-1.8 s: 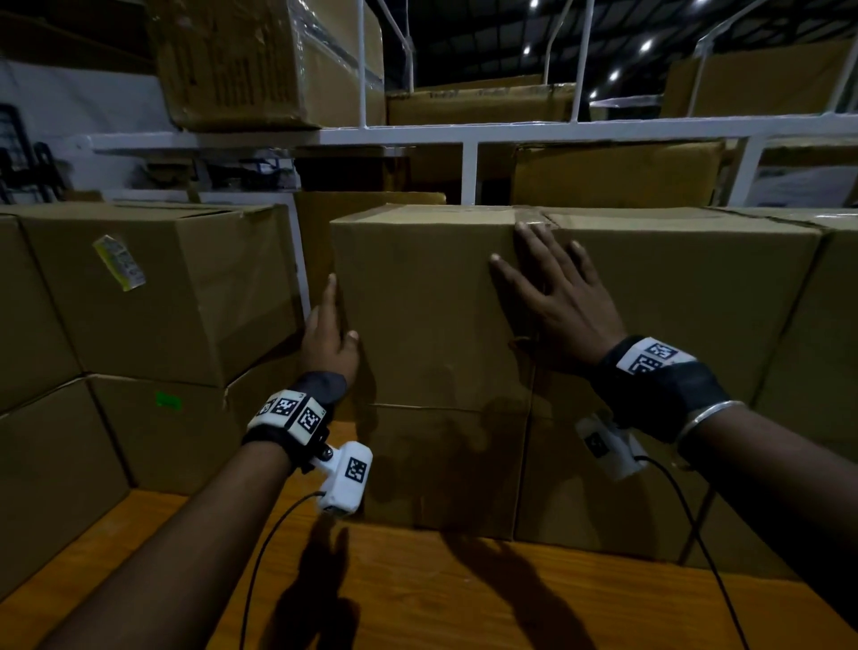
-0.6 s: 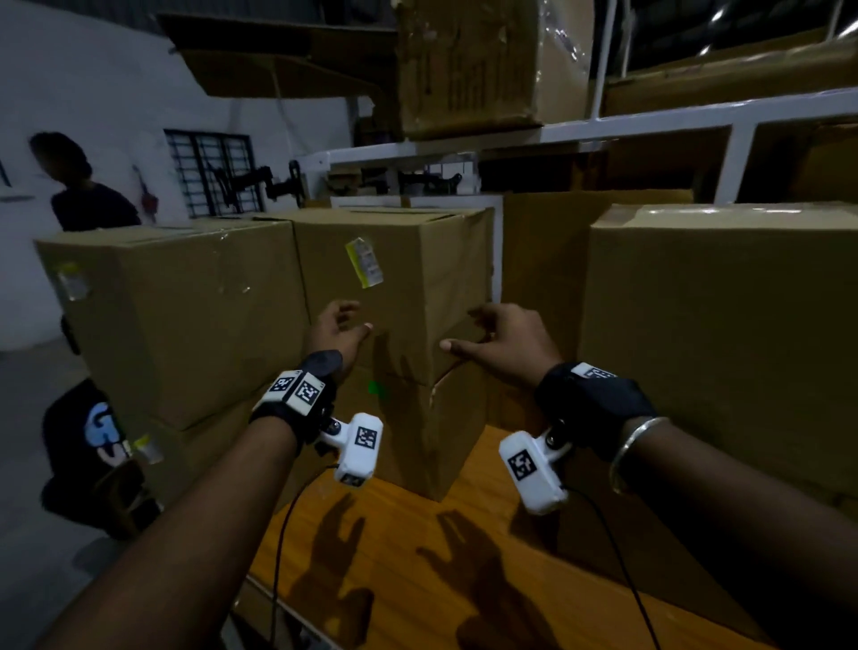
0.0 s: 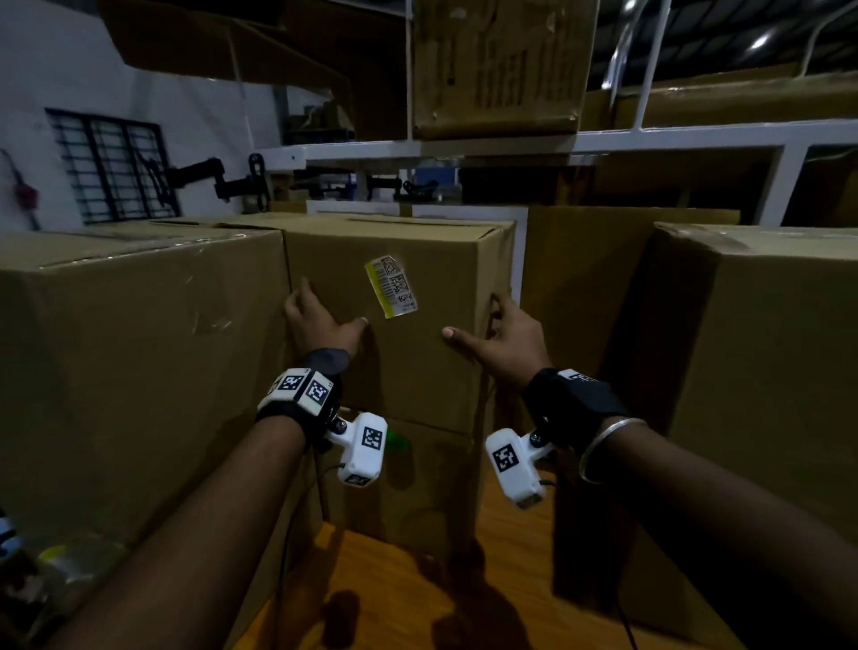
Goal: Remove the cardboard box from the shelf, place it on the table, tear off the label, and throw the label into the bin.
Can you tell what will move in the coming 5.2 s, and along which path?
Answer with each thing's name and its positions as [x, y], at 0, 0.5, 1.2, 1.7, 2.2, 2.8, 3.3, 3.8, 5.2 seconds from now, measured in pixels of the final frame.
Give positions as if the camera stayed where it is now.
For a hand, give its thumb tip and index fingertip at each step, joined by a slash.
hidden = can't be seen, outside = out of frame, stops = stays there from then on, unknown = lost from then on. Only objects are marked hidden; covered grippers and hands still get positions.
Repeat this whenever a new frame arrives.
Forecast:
cardboard box with barcode label: [399, 322] [396, 327] [465, 376] outside outside outside outside outside outside
left hand: [363, 317]/[301, 280] [369, 310]/[296, 280] [415, 358]/[323, 305] outside/[391, 503] outside outside outside outside outside
right hand: [442, 326]/[480, 298] [471, 335]/[497, 298] [555, 386]/[608, 315] outside outside outside outside outside outside

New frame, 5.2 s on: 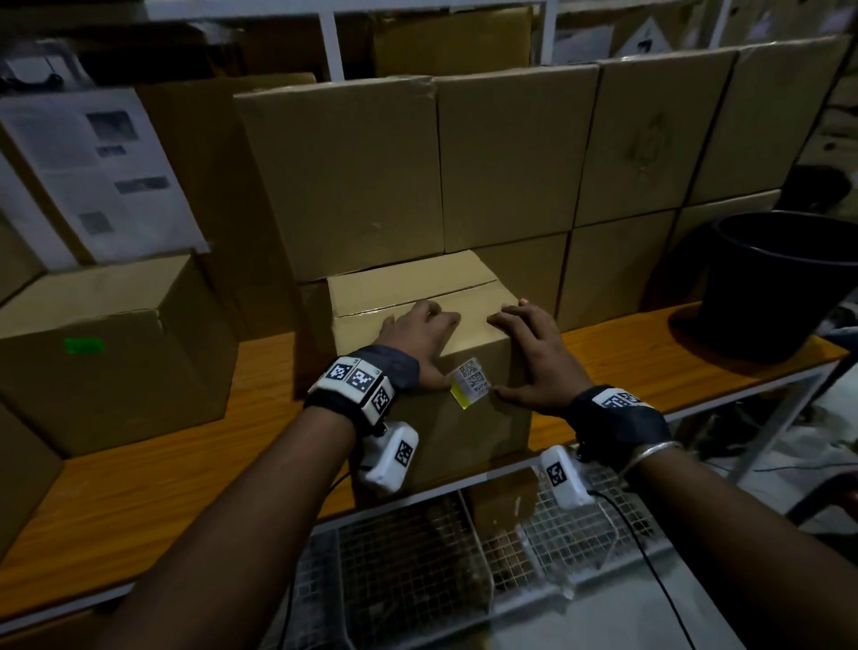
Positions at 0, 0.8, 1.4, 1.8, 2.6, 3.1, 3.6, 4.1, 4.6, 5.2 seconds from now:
right hand: [493, 390]/[494, 315] [476, 368]/[482, 361] [477, 367]/[479, 355] [479, 372]/[482, 352] [477, 375]/[480, 361] [507, 377]/[509, 372] [485, 395]/[489, 396] [484, 391]/[491, 389] stops

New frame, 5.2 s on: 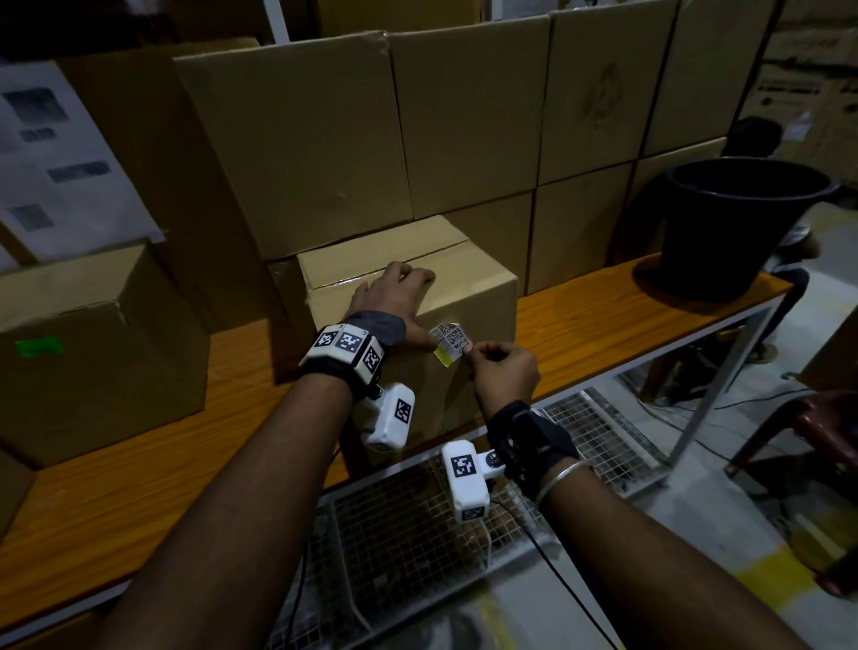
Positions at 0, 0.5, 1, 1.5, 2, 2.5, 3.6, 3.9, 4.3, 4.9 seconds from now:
yellow and white barcode label: [449, 343] [450, 343] [450, 343] [450, 344] [449, 344] [447, 344] [451, 346] [466, 343] [482, 360] [526, 342]
left hand: [435, 347]/[429, 277] [436, 348]/[429, 276] [436, 349]/[429, 277] [436, 348]/[429, 277] [435, 348]/[429, 277] [428, 340]/[432, 277] [422, 339]/[441, 280] [437, 331]/[443, 281] [449, 316]/[448, 280] [526, 324]/[515, 306]
right hand: [469, 345]/[476, 346] [469, 346]/[474, 348] [472, 342]/[477, 346] [467, 349]/[470, 350] [464, 345]/[471, 338] [460, 343]/[470, 331] [462, 345]/[462, 334] [481, 341]/[477, 329] [491, 363]/[510, 329] [532, 318]/[529, 301]

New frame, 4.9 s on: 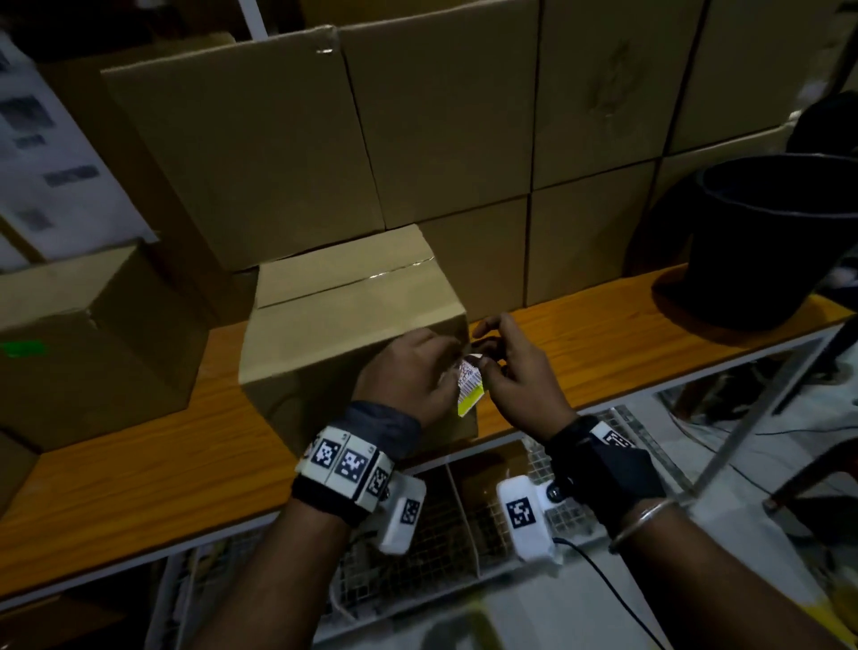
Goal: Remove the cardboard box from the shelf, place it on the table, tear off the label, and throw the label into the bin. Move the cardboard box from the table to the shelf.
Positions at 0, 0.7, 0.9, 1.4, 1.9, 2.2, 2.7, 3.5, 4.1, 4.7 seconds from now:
yellow and white barcode label: [469, 385] [539, 359] [548, 352] [559, 327] [569, 314] [604, 274] [741, 163] hidden hidden hidden
left hand: [463, 369]/[461, 343] [527, 354]/[518, 331] [542, 347]/[531, 325] [550, 328]/[556, 306] [569, 317]/[564, 301] [600, 270]/[600, 262] [724, 193]/[716, 179] [702, 217]/[688, 209] [500, 230]/[491, 218] [377, 329]/[351, 298]
right hand: [482, 357]/[477, 338] [554, 341]/[563, 334] [553, 344]/[561, 338] [563, 329]/[566, 314] [578, 315]/[580, 301] [615, 267]/[620, 264] [760, 151]/[758, 144] [745, 182]/[753, 166] [521, 234]/[524, 229] [384, 340]/[379, 306]

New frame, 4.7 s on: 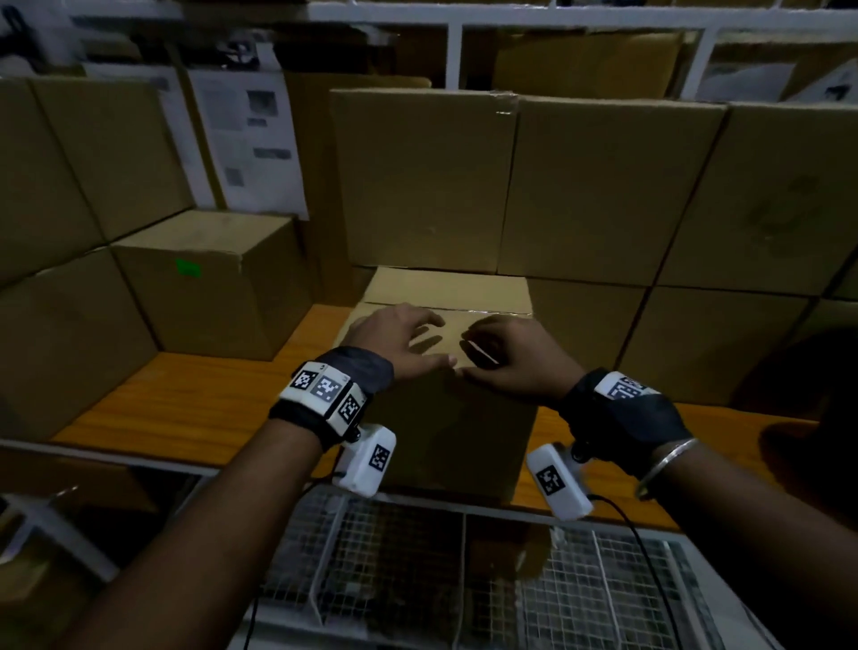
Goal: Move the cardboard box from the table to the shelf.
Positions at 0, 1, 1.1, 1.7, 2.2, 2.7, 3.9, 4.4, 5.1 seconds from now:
cardboard box with barcode label: [442, 382] [433, 377] [435, 377] [451, 385] [463, 388] [477, 396] [546, 424] [574, 412] [556, 393]
left hand: [455, 360]/[442, 323] [426, 394]/[439, 323] [430, 388]/[439, 323] [386, 395]/[415, 325] [363, 326]/[386, 312] [360, 342]/[389, 312] [457, 410]/[461, 357] [537, 409]/[536, 359] [542, 396]/[537, 351]
right hand: [457, 372]/[464, 339] [452, 384]/[459, 333] [452, 385]/[458, 331] [457, 390]/[459, 329] [426, 387]/[436, 339] [359, 373]/[410, 342] [614, 439]/[577, 387] [664, 386]/[681, 363] [654, 366]/[670, 345]

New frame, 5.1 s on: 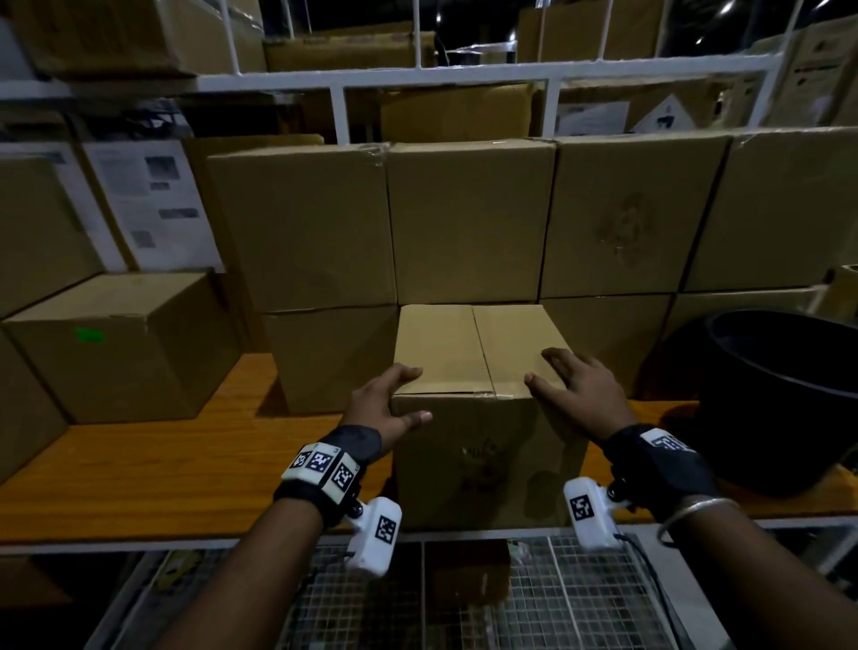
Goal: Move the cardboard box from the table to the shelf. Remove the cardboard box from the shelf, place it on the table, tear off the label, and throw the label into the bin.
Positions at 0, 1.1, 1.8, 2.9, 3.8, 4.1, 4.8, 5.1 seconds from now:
cardboard box with barcode label: [487, 409] [505, 411] [542, 412] stops
cardboard box with green sticker: [123, 344] [123, 344] [123, 344] [131, 346] [150, 363] [160, 377] [173, 385] [175, 382]
left hand: [430, 415]/[423, 374] [386, 374]/[387, 354] [172, 380]/[174, 366] [62, 339]/[33, 314] [101, 366]/[97, 320] [113, 374]/[109, 331] [120, 391]/[123, 344] [118, 394]/[127, 345]
right hand: [525, 374]/[545, 352] [483, 365]/[499, 345] [209, 361]/[227, 363] [117, 332]/[145, 292] [137, 354]/[156, 321] [161, 369]/[175, 334] [138, 397]/[153, 355] [141, 400]/[156, 354]

